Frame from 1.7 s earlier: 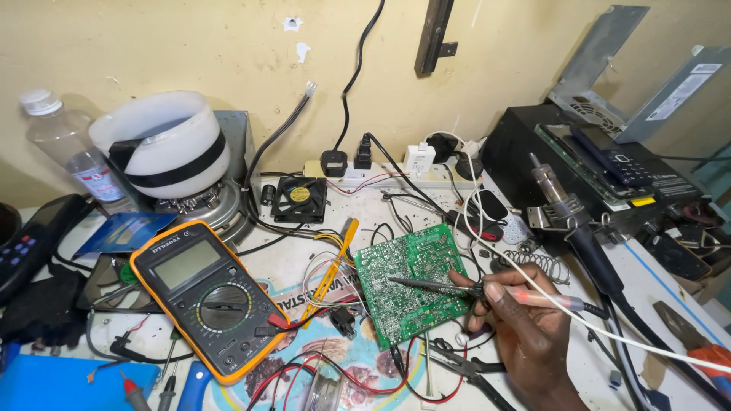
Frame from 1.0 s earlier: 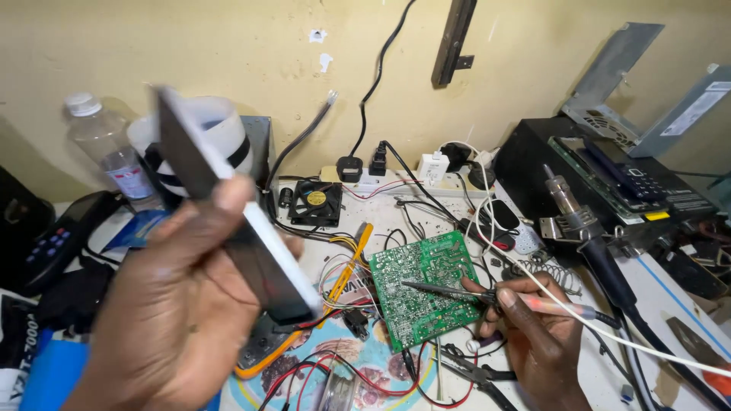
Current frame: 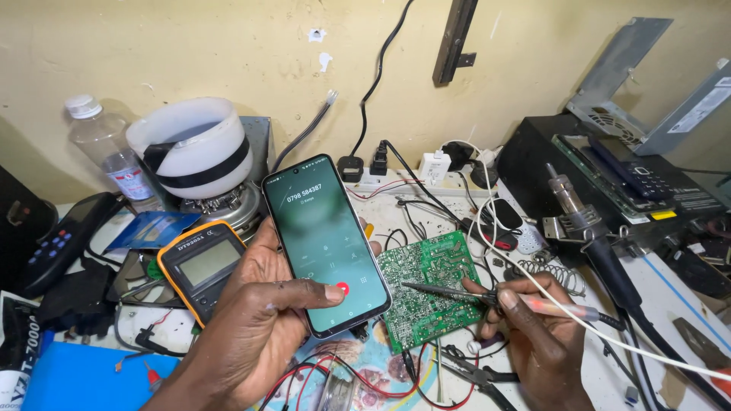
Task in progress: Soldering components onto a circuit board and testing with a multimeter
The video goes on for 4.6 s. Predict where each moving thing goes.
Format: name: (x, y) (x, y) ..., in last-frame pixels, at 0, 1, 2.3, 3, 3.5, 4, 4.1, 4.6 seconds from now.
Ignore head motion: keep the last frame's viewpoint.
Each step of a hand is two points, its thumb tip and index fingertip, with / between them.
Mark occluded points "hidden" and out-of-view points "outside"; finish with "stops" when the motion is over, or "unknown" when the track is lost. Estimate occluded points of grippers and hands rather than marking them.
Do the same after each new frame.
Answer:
white smartphone: (327, 245) (333, 248) (345, 245) (229, 232) (51, 263) outside outside hidden
spool of solder wire: (337, 394) (337, 394) (337, 394) (337, 394) (337, 394) (337, 394) (337, 394) (295, 337)
left hand: (339, 296)/(325, 193) (329, 277)/(332, 201) (294, 218)/(362, 214) (205, 257)/(224, 203) unknown
right hand: (506, 296)/(508, 302) (506, 296)/(508, 299) (507, 296)/(507, 297) (513, 291)/(519, 291) (505, 292)/(506, 290) (503, 304)/(509, 299) (505, 306)/(510, 296) (522, 290)/(522, 285)

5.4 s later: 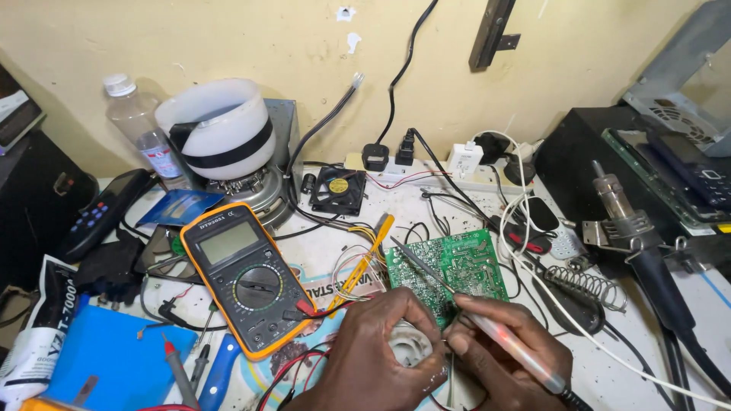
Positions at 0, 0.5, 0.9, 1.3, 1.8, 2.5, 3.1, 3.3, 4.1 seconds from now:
soldering iron with translucent handle: (466, 308) (484, 295) (522, 309) (522, 313) (519, 314) (515, 317) (518, 315) (517, 315) (513, 329)
spool of solder wire: (408, 346) (368, 301) (369, 292) (369, 294) (368, 296) (367, 297) (372, 302) stops
left hand: (435, 344)/(431, 341) (412, 295)/(395, 304) (400, 292)/(389, 293) (397, 294)/(387, 296) (397, 295)/(385, 298) (396, 295)/(386, 299) (401, 294)/(392, 299) stops
right hand: (454, 340)/(461, 298) (497, 317)/(491, 275) (543, 312)/(540, 303) (539, 314)/(542, 315) (538, 319)/(538, 314) (531, 327)/(536, 315) (542, 325)/(540, 316) (540, 324)/(541, 316) (525, 341)/(543, 334)

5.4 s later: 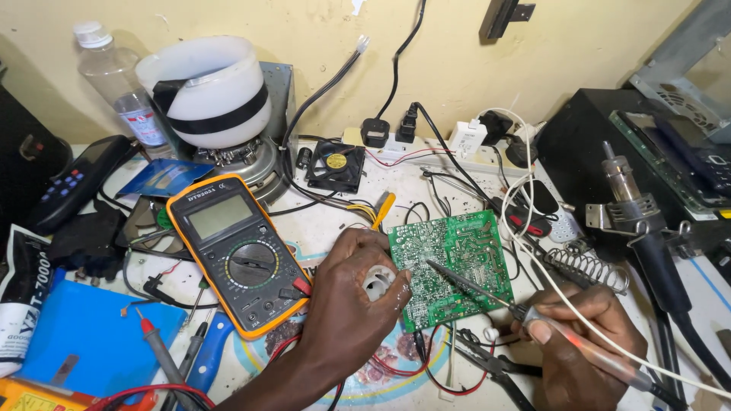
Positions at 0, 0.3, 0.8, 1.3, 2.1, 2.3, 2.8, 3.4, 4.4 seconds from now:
soldering iron with translucent handle: (523, 314) (520, 313) (527, 312) (520, 311) (523, 312) (522, 310) (521, 311) (526, 309) (518, 360)
left hand: (406, 273)/(396, 280) (406, 274)/(395, 280) (407, 273)/(394, 279) (406, 273)/(396, 278) (405, 276)/(394, 279) (405, 274)/(393, 280) (406, 276)/(394, 278) outside (375, 340)/(355, 351)
right hand: (537, 327)/(554, 318) (533, 326)/(551, 316) (538, 321)/(557, 315) (534, 322)/(551, 314) (534, 321)/(551, 313) (535, 320)/(550, 314) (535, 322)/(549, 316) (543, 318)/(540, 297) (534, 379)/(538, 355)

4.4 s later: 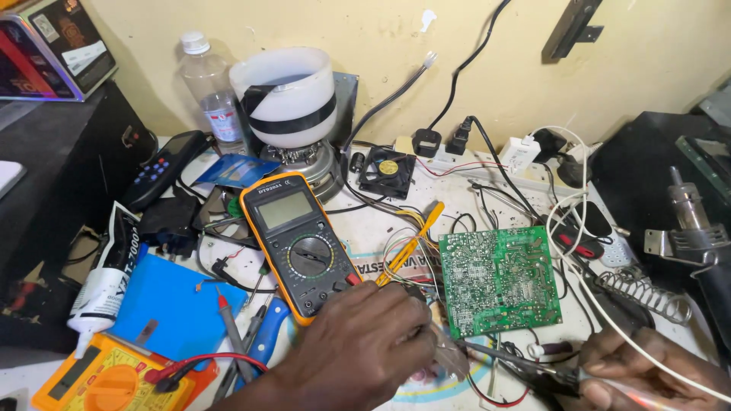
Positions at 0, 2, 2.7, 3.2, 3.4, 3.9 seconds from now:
soldering iron with translucent handle: (569, 377) (581, 405) (586, 321) (577, 315) (578, 315) (572, 316)
brown strip of sandpaper: (449, 355) (416, 356) stops
left hand: (431, 338)/(412, 347) (400, 343)/(410, 347) (456, 265)/(461, 264) (440, 272)/(450, 269) stops
right hand: (585, 397)/(591, 373) outside/(598, 405) (610, 328)/(622, 338) (600, 323)/(611, 329) (600, 324)/(609, 329) (594, 330)/(607, 330)

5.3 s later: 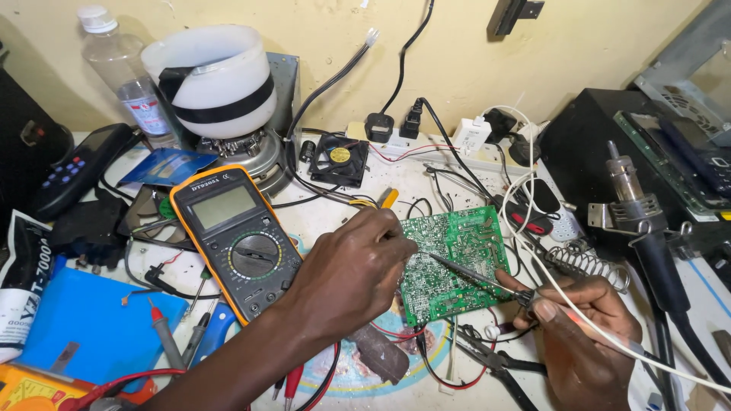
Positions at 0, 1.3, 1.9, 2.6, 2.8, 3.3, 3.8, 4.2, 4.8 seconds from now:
soldering iron with translucent handle: (527, 298) (535, 299) (530, 299) (532, 299) (533, 298) (539, 298) (535, 299) (546, 295) (539, 292)
spool of solder wire: hidden hidden hidden hidden hidden hidden hidden (364, 216) (334, 248)
left hand: (398, 261)/(409, 255) (406, 259)/(411, 255) (401, 259)/(406, 261) (398, 258)/(406, 260) (401, 256)/(411, 258) (406, 255)/(415, 257) (403, 253)/(416, 254) (364, 205)/(368, 200) (310, 221)/(321, 225)
right hand: (543, 309)/(556, 308) (554, 309)/(563, 308) (549, 309)/(557, 309) (554, 308)/(564, 309) (552, 308)/(562, 308) (558, 302)/(566, 304) (556, 308)/(567, 307) (566, 300)/(572, 302) (562, 295)/(562, 296)

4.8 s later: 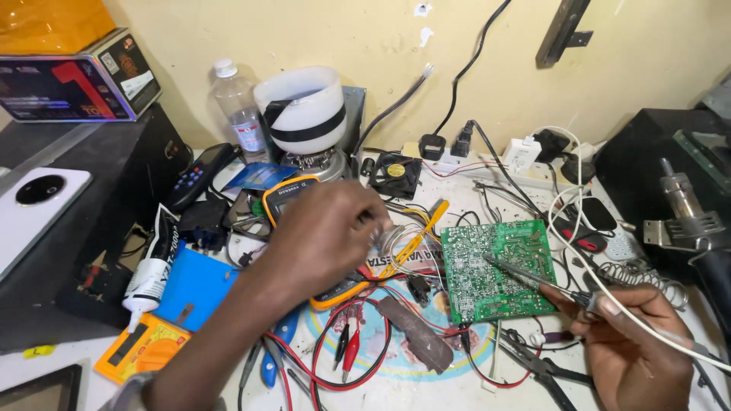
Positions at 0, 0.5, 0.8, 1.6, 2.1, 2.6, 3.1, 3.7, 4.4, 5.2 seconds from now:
soldering iron with translucent handle: (585, 300) (589, 303) (592, 305) (588, 305) (589, 304) (610, 303) (609, 300) (589, 293) (588, 313) (584, 312)
yellow toothbrush: (411, 245) (411, 245) (411, 245) (397, 173) (454, 239) (458, 253) (463, 267) (459, 342) (433, 245) (445, 253)
left hand: (375, 220)/(383, 224) (396, 258)/(411, 239) (386, 254)/(406, 212) (388, 214)/(400, 177) (439, 252)/(460, 234) (419, 293)/(471, 271) (422, 303)/(464, 284) (457, 346)/(463, 341) (434, 249)/(443, 239) (438, 258)/(451, 244)
right hand: (608, 304)/(609, 306) (608, 310)/(612, 308) (610, 311)/(611, 307) (607, 310)/(611, 308) (606, 311)/(612, 308) (637, 312)/(630, 307) (635, 309)/(630, 312) (599, 306)/(607, 289) (609, 318)/(615, 316) (606, 320)/(610, 313)

